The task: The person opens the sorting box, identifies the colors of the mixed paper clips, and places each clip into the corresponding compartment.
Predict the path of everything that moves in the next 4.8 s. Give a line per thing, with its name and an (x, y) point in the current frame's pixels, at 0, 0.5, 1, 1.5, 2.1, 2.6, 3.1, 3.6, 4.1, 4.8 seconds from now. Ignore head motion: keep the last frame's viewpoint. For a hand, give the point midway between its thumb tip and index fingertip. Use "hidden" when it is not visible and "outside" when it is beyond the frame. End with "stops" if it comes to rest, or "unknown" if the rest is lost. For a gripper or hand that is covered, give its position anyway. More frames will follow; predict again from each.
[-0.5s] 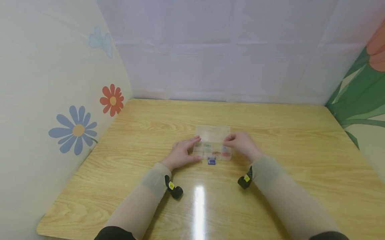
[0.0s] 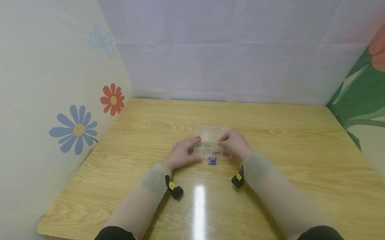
blue paper clip: (259, 170) (259, 170) (259, 170) (259, 170) (259, 170) (259, 170) (259, 170) (258, 170) (257, 169) (252, 165)
right hand: (212, 144) (212, 144) (215, 144) (224, 147) (237, 152) (246, 158) (252, 167) (252, 172) (251, 170) (244, 162)

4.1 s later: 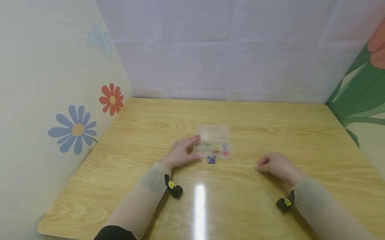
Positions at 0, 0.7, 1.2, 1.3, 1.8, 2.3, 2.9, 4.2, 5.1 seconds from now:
blue paper clip: (256, 168) (251, 163) (239, 151) (236, 150) (229, 145) (227, 144) (226, 146) (230, 147) (230, 147)
right hand: (250, 169) (243, 161) (233, 151) (231, 149) (223, 144) (220, 143) stops

